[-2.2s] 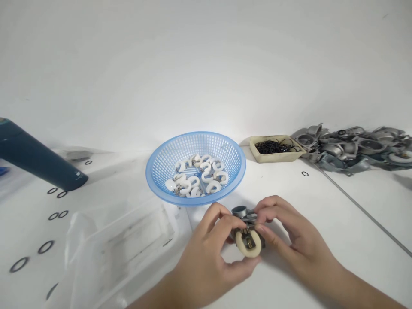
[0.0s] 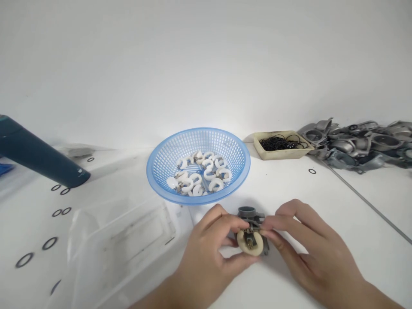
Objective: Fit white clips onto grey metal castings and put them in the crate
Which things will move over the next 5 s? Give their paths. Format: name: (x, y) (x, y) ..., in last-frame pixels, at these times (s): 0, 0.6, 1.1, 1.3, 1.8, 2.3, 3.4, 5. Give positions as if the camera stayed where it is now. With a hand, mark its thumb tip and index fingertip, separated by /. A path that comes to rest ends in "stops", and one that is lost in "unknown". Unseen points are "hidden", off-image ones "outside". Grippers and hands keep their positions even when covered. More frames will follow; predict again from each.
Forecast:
white C-shaped clip: (250, 242) (252, 245) (254, 246) (254, 246) (251, 245) (252, 247) (260, 256) (262, 265)
grey metal casting: (252, 225) (253, 227) (252, 229) (252, 229) (250, 228) (251, 227) (255, 236) (256, 242)
left hand: (258, 259)/(252, 232) (256, 260)/(253, 234) (258, 264)/(249, 233) (256, 262)/(249, 234) (249, 260)/(247, 236) (258, 271)/(247, 234) (263, 286)/(250, 248) (251, 257)/(254, 243)
right hand: (273, 227)/(265, 228) (270, 229)/(264, 233) (266, 228)/(262, 235) (263, 227)/(262, 236) (262, 227)/(262, 234) (265, 226)/(262, 237) (266, 232)/(263, 235) unknown

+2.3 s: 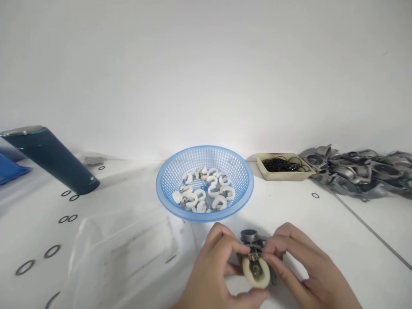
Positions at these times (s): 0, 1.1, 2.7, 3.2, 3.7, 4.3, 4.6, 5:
white C-shaped clip: (256, 271) (265, 282) (267, 292) (263, 300) (258, 289) (259, 279) stops
grey metal casting: (255, 250) (259, 259) (261, 266) (263, 276) (265, 275) (261, 263) (261, 265) (263, 269)
left hand: (262, 301)/(251, 257) outside/(255, 273) (255, 282)/(258, 267) (251, 272)/(256, 265) (254, 291)/(260, 266) outside/(255, 260) (269, 307)/(260, 262) (263, 306)/(262, 268)

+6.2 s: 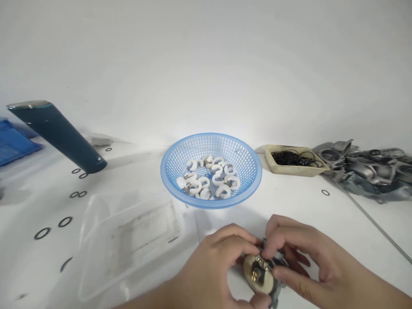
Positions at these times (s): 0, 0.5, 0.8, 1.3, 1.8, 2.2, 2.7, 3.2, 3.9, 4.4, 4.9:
white C-shaped clip: (258, 275) (259, 275) (257, 273) (252, 262) (252, 266) (250, 266) (254, 268) (255, 270) (256, 272) (255, 271) (253, 267)
grey metal casting: (268, 266) (268, 266) (267, 264) (261, 253) stops
left hand: (262, 307)/(264, 257) outside/(267, 259) (265, 308)/(267, 261) (246, 278)/(254, 244) (252, 292)/(258, 251) (252, 293)/(254, 254) (260, 296)/(254, 255) (264, 296)/(257, 258) (265, 300)/(255, 257) (265, 296)/(258, 259) (261, 291)/(248, 253)
right hand: (270, 263)/(266, 258) (274, 268)/(272, 267) (270, 265)/(269, 265) (271, 252)/(271, 259) (271, 257)/(271, 264) (269, 257)/(267, 262) (276, 257)/(268, 255) (272, 256)/(268, 259) (263, 255)/(272, 261) (271, 262)/(266, 247) (271, 262)/(270, 254)

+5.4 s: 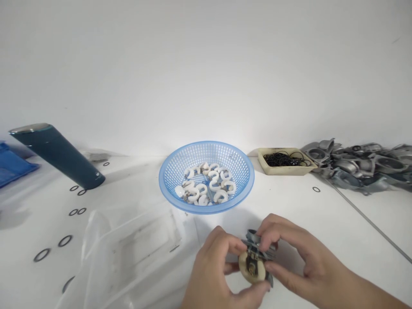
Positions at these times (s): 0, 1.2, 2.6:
left hand: (262, 290)/(246, 257) (264, 292)/(247, 256) (244, 282)/(239, 244)
right hand: (267, 260)/(265, 255) (262, 250)/(263, 258) outside/(239, 233)

